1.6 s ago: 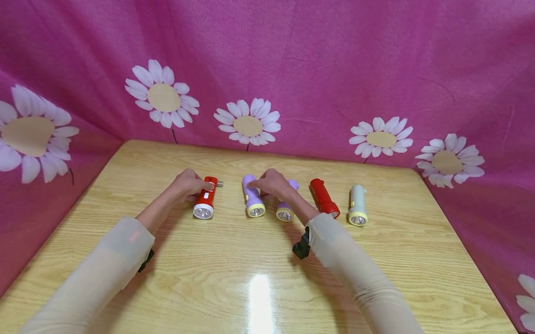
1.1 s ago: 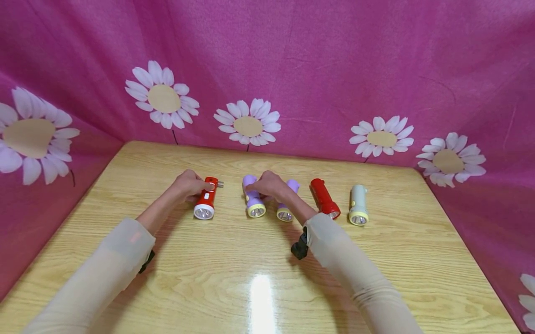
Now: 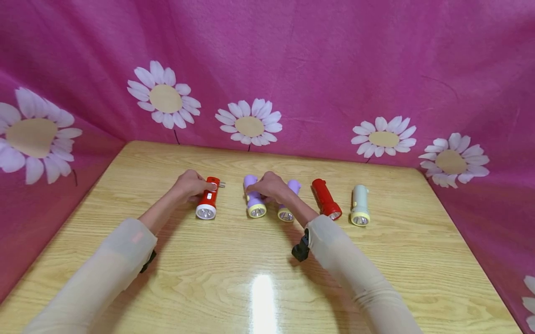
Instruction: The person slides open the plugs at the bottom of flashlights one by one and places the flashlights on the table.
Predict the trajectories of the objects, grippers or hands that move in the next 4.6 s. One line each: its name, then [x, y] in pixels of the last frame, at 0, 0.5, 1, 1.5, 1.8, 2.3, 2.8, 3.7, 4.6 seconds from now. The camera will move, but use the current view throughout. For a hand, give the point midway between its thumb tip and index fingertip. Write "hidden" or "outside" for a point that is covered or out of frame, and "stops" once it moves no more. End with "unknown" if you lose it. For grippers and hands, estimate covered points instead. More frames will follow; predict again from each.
purple flashlight with yellow rim: [254, 197] [252, 196] [252, 196] [251, 195] [250, 194] [249, 191] [248, 188] [248, 183] [244, 182]
left hand: [217, 188] [217, 188] [215, 187] [214, 184] [213, 177] [215, 169] [221, 164] [238, 161] [245, 163]
right hand: [256, 192] [254, 189] [254, 190] [253, 189] [252, 190] [251, 184] [251, 180] [250, 175] [247, 173]

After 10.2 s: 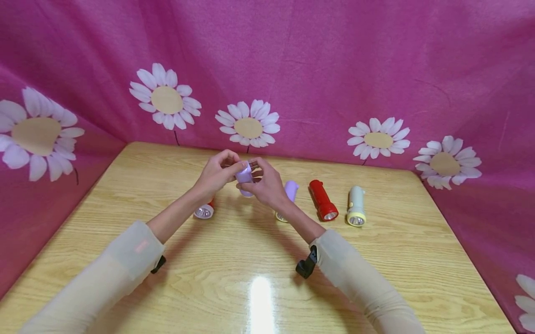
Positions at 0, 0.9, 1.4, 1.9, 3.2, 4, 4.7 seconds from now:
purple flashlight with yellow rim: [246, 178] [248, 179] [249, 179] [251, 182] [249, 186] [249, 189] [245, 192]
left hand: [248, 164] [253, 167] [253, 166] [253, 167] [253, 174] [252, 177] [250, 181]
right hand: [246, 175] [249, 174] [251, 174] [253, 176] [255, 179] [255, 182] [253, 185]

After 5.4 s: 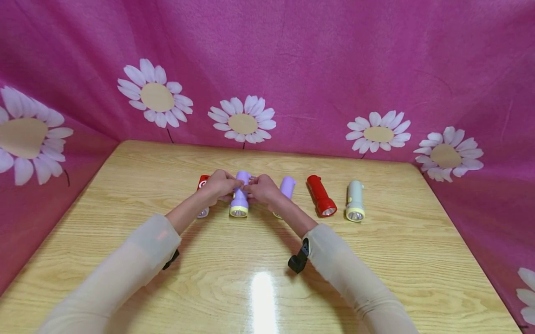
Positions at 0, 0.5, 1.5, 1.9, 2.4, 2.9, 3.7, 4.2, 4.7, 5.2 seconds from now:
right hand: [248, 187] [248, 189] [248, 189] [247, 190] [247, 191] [247, 189] [260, 177] [275, 176] [285, 176] [294, 180]

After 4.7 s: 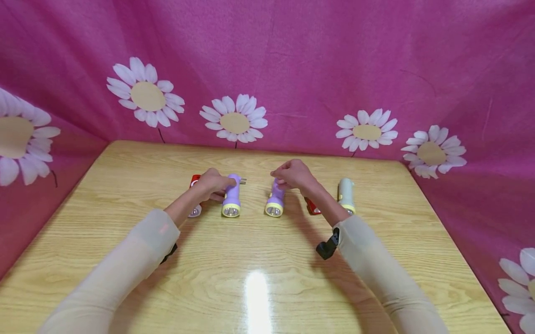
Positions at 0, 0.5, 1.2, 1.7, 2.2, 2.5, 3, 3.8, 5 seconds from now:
left hand: [235, 184] [235, 184] [236, 184] [236, 185] [236, 185] [236, 184] [236, 185] [236, 184] [239, 159]
right hand: [277, 174] [286, 178] [289, 186] [285, 190] [282, 188] [281, 188] [280, 189] [279, 191] [275, 185]

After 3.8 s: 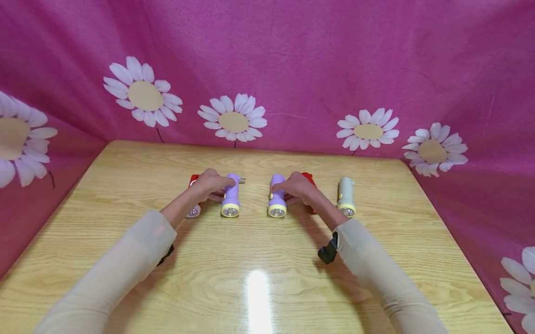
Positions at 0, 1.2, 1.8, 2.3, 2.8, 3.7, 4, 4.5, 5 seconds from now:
purple flashlight with yellow rim: [278, 196] [272, 190] [272, 184] [269, 181] stops
left hand: [235, 184] [238, 159] [250, 161] [263, 164] [268, 164] [267, 165] [268, 165] [268, 161] [265, 160]
right hand: [278, 190] [274, 185] [275, 177] [272, 174] [269, 173] stops

